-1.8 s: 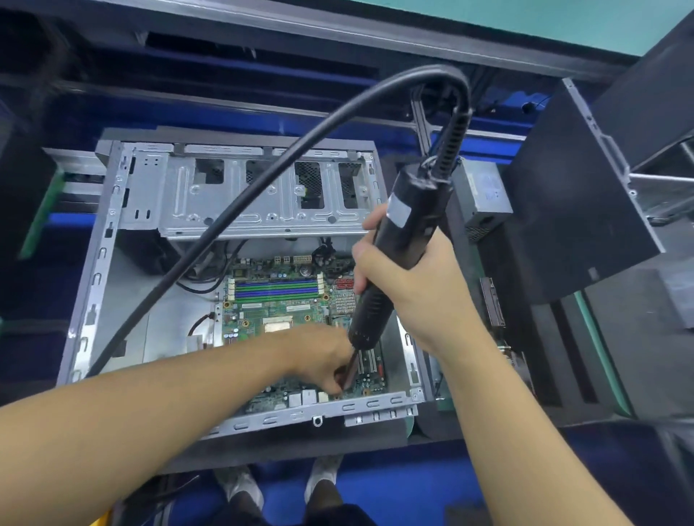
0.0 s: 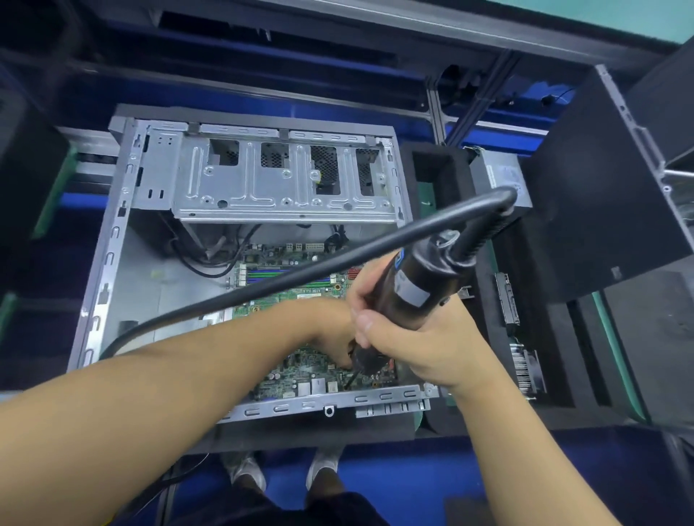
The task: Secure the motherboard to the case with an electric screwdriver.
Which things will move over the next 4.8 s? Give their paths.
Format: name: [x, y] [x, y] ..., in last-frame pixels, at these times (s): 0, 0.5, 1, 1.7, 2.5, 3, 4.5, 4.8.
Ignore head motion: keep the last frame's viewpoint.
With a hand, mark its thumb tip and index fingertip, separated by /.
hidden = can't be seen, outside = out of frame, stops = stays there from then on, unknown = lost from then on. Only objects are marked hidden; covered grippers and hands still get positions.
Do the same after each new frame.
black corded electric screwdriver: hidden hidden [437, 217] outside [627, 275] [630, 281] outside outside

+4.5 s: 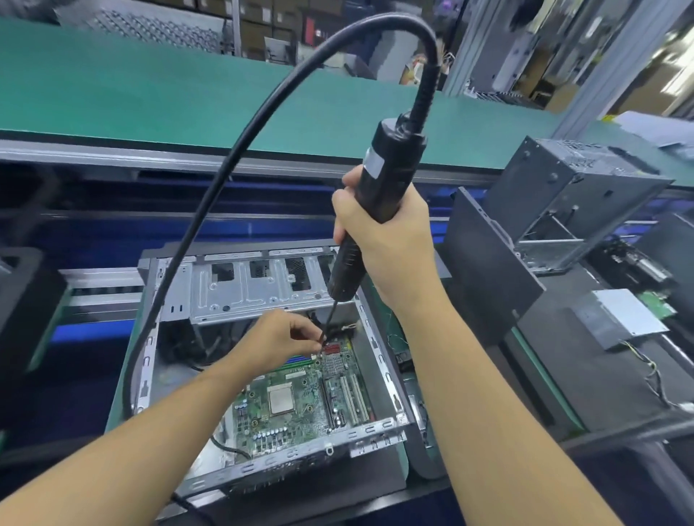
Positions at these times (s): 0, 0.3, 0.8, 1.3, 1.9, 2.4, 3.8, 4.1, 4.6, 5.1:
black corded electric screwdriver: [375, 204] [383, 206] [395, 214] [411, 213] [402, 227] [381, 298] [387, 328] [394, 336] [400, 343] [395, 342]
small screw: [322, 343] [327, 343] [332, 342] [341, 340] [337, 354] hidden hidden hidden hidden hidden
left hand: [322, 348]/[323, 345] [327, 350]/[327, 347] [332, 350]/[342, 338] [339, 350]/[349, 336] [338, 356]/[347, 349] [356, 411]/[363, 400] [369, 434]/[374, 415] [352, 444]/[360, 418] [352, 438]/[363, 407] [352, 440]/[361, 409]
right hand: [340, 199]/[348, 189] [347, 203]/[355, 192] [360, 208]/[369, 198] [375, 207]/[383, 199] [367, 224]/[375, 213] [349, 305]/[354, 296] [358, 334]/[358, 324] [363, 349]/[365, 336] [368, 356]/[367, 344] [363, 354]/[367, 351]

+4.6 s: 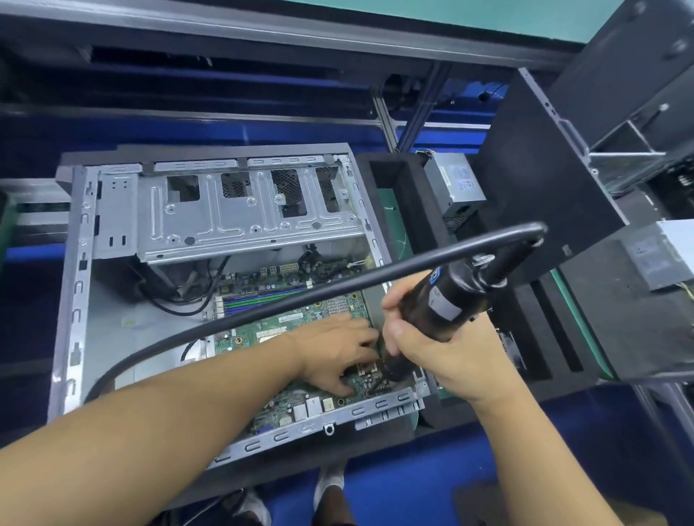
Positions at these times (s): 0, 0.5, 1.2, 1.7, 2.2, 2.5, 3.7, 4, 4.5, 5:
black corded electric screwdriver: [437, 309] [429, 306] [494, 188] [685, 137] [627, 240] [601, 252] [660, 219] outside outside outside
small screw: hidden hidden hidden hidden hidden hidden hidden [479, 262] [316, 244] [243, 246]
left hand: [357, 394]/[371, 357] [357, 395]/[368, 358] [347, 308]/[349, 302] [468, 257]/[461, 270] [445, 320]/[448, 327] [436, 330]/[434, 326] [460, 327]/[467, 332] [472, 268]/[472, 260] [313, 256]/[322, 243] [241, 255]/[256, 244]
right hand: [386, 324]/[386, 307] [379, 318]/[385, 318] [416, 209]/[430, 181] [606, 144]/[629, 114] [586, 237]/[604, 225] [566, 251]/[579, 239] [616, 220]/[633, 205] outside outside outside

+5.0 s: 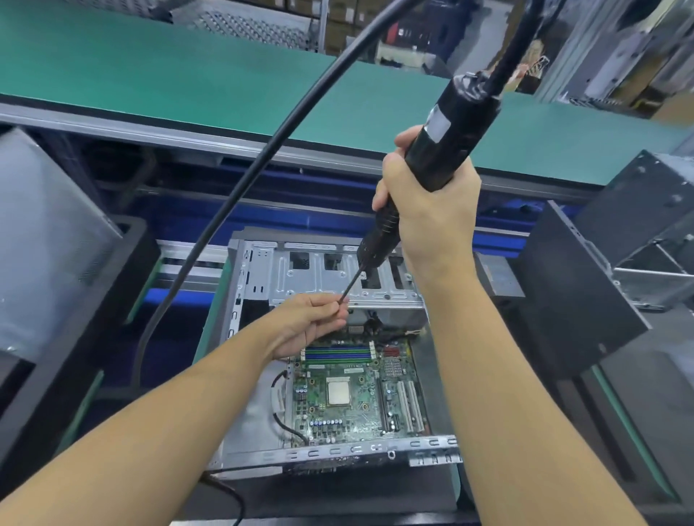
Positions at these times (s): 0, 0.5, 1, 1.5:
black corded electric screwdriver: [429, 165] [390, 184] [312, 268] [306, 274]
small screw: [339, 304] [323, 321] hidden hidden
left hand: [338, 310]/[348, 304] [319, 327]/[328, 321] [289, 357]/[289, 371] [291, 365]/[290, 362]
right hand: [387, 160]/[396, 148] [357, 180]/[362, 169] [286, 277]/[290, 268] [291, 280]/[296, 275]

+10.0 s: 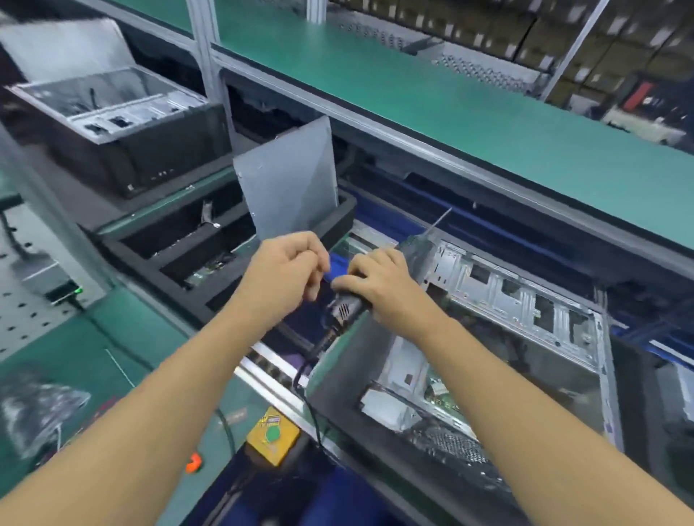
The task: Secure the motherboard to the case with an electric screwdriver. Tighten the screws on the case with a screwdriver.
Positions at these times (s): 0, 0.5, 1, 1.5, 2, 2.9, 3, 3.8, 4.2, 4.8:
black corded electric screwdriver: [367, 291] [255, 354] [196, 399] [185, 410] [182, 406] hidden hidden hidden hidden hidden
orange-handled screwdriver: [189, 458] [189, 458] [189, 458] [186, 448] [180, 434] [337, 277] [406, 269] outside outside outside
left hand: [309, 270]/[330, 271] [251, 316]/[268, 332] [189, 389]/[192, 406] [186, 429]/[174, 447] [195, 436]/[188, 446] [330, 252]/[346, 255] [404, 239]/[420, 245] outside [614, 505]/[614, 509] outside
right hand: [371, 293]/[338, 283] [270, 362]/[241, 360] [201, 431]/[207, 414] [194, 432]/[210, 411] [192, 459]/[191, 437] [344, 304]/[346, 282] [418, 297]/[414, 274] outside outside outside

